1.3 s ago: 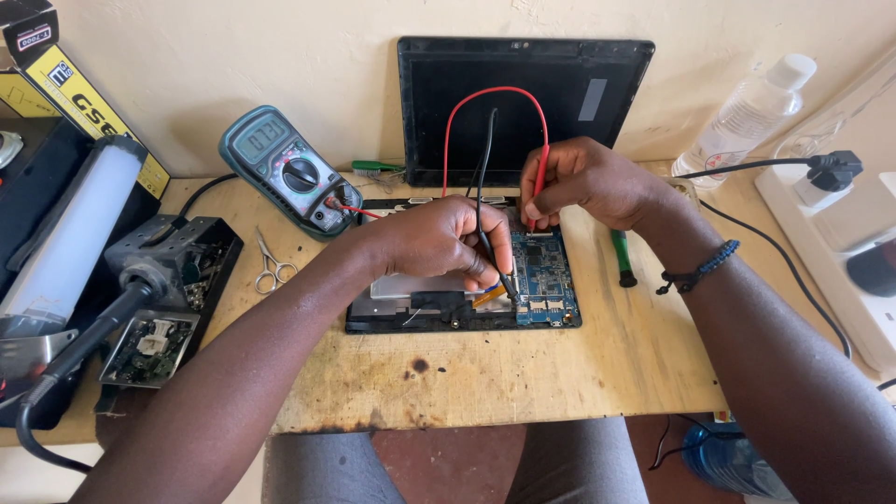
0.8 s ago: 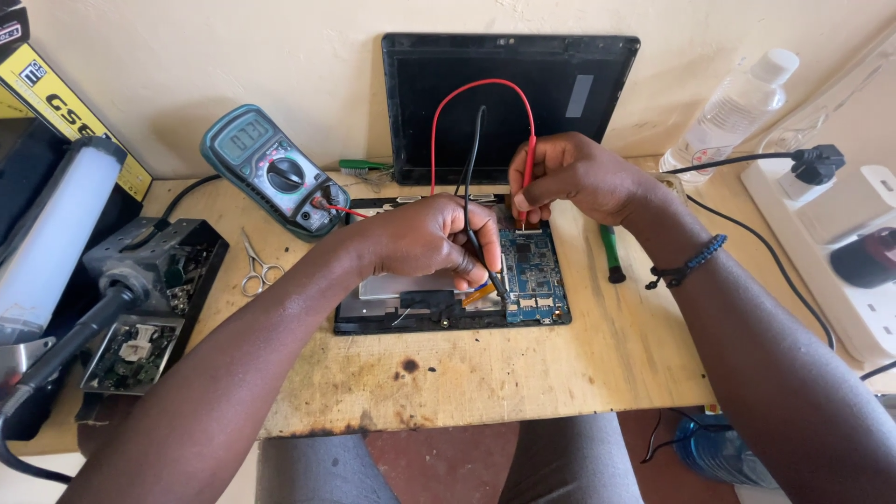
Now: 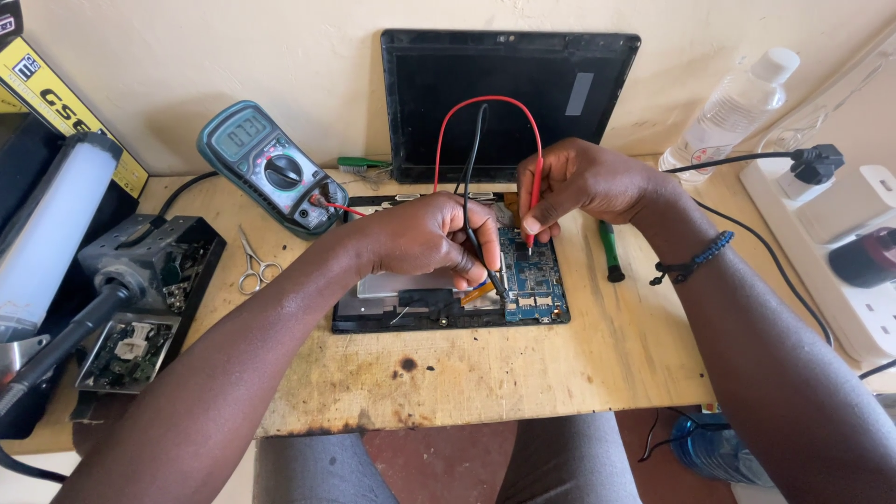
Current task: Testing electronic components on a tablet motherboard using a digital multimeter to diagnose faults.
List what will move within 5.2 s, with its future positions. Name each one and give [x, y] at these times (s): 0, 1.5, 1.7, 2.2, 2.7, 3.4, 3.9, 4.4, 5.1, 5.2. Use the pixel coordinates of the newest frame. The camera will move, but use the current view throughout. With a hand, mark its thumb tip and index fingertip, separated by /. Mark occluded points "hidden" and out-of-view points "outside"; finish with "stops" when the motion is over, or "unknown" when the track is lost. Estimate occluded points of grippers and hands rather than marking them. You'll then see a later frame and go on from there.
red multimeter probe: [535, 204] [532, 215] [531, 219] [530, 218] [527, 219] [526, 219] [525, 229] stops
right hand: [523, 237]/[520, 217] [525, 248]/[519, 227] [523, 254]/[517, 235] [522, 250]/[518, 232] [520, 251]/[513, 234] [521, 256]/[510, 237] [518, 267]/[502, 248] stops

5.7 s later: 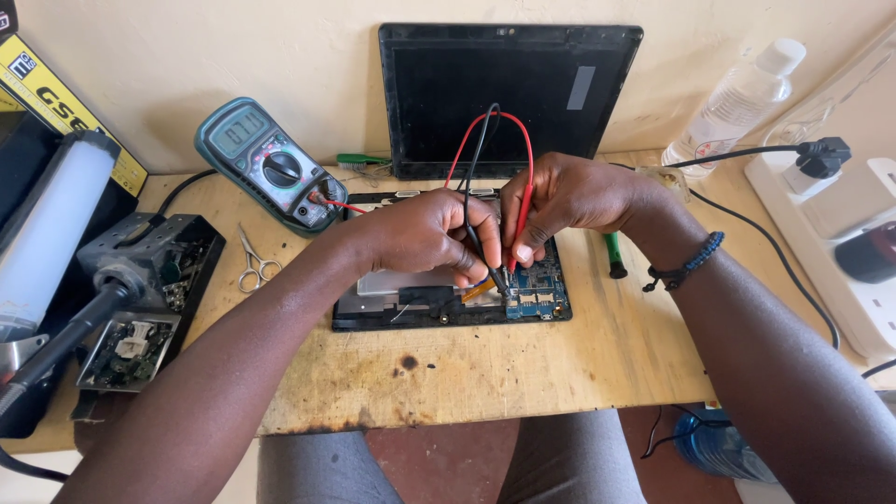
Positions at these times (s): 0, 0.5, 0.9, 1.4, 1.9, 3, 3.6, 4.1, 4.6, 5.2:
red multimeter probe: [521, 228] [526, 177] [533, 162] [531, 163] [527, 166] [522, 174] [523, 184] stops
right hand: [513, 264]/[498, 245] [508, 210]/[503, 199] [514, 186]/[504, 175] [517, 188]/[502, 178] [511, 199]/[497, 184] [507, 204]/[497, 193] [511, 218]/[504, 207] [509, 226]/[504, 211] stops

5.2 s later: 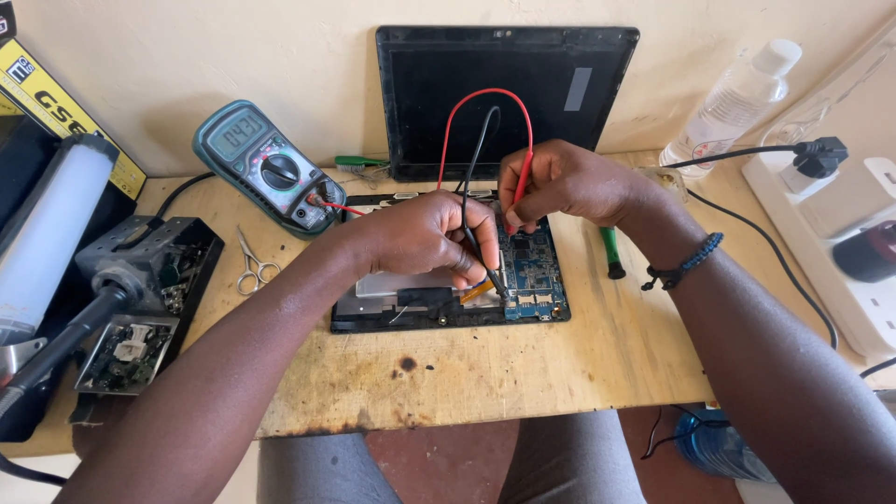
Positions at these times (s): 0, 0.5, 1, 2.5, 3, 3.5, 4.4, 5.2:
red multimeter probe: [519, 190] [519, 191] [520, 192] [524, 164] [522, 162] [519, 165] [518, 172] [515, 174]
right hand: [507, 226]/[501, 212] [507, 227]/[502, 213] [506, 225]/[500, 212] [510, 185]/[499, 175] [512, 186]/[499, 177] [512, 190]/[497, 177] [507, 207]/[498, 197] [504, 211]/[494, 202]

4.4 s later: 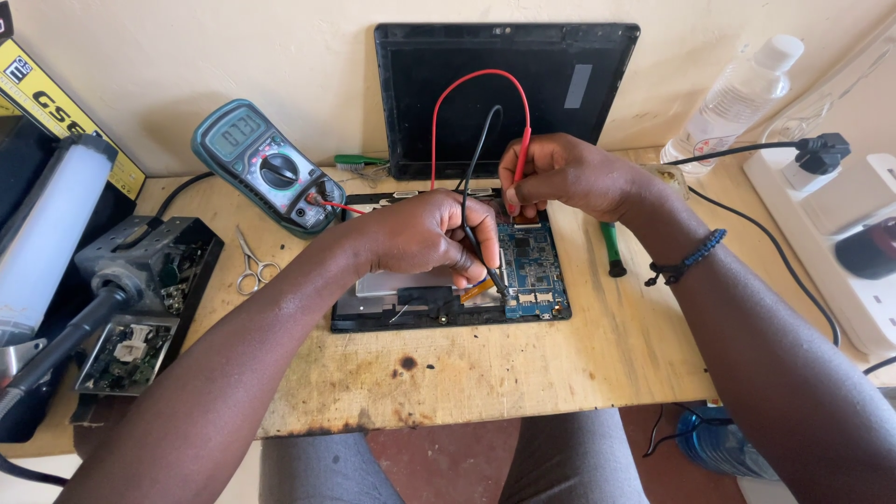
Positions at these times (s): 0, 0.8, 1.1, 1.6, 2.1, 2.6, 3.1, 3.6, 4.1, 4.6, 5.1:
red multimeter probe: [518, 171] [515, 172] [516, 170] [518, 170] [519, 171] [519, 171] [521, 180] [515, 207] stops
right hand: [507, 205]/[499, 196] [504, 210]/[494, 201] [506, 205]/[493, 197] [509, 203]/[498, 194] [512, 202]/[498, 195] [511, 204]/[499, 195] [513, 212]/[498, 196] [513, 244]/[490, 216] stops

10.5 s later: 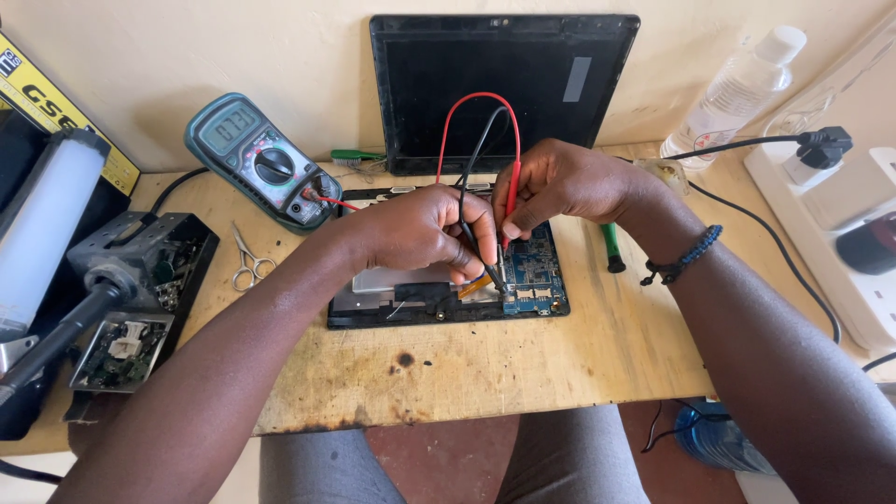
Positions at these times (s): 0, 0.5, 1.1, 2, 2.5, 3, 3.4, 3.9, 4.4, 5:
red multimeter probe: [511, 203] [510, 204] [511, 203] [522, 142] [544, 103] [561, 78] [505, 105] [477, 123] [462, 139] [408, 165]
black multimeter probe: [483, 258] [483, 258] [483, 261] [480, 246] [440, 150] [391, 135] [424, 153] [446, 166] [446, 161] [399, 142]
left hand: [482, 275]/[495, 264] [482, 276]/[496, 262] [481, 277]/[496, 263] [479, 261]/[491, 242] [432, 114]/[448, 130] [376, 70]/[396, 126] [431, 102]/[445, 127] [458, 139]/[471, 126] [460, 148]/[471, 125] [424, 112]/[440, 138]
right hand: [506, 240]/[486, 215] [507, 240]/[486, 216] [508, 241]/[487, 219] [504, 167]/[502, 158] [523, 116]/[524, 114] [543, 90]/[537, 98] [500, 129]/[499, 138] [489, 134]/[476, 133] [480, 151]/[462, 142] [508, 151]/[510, 161]

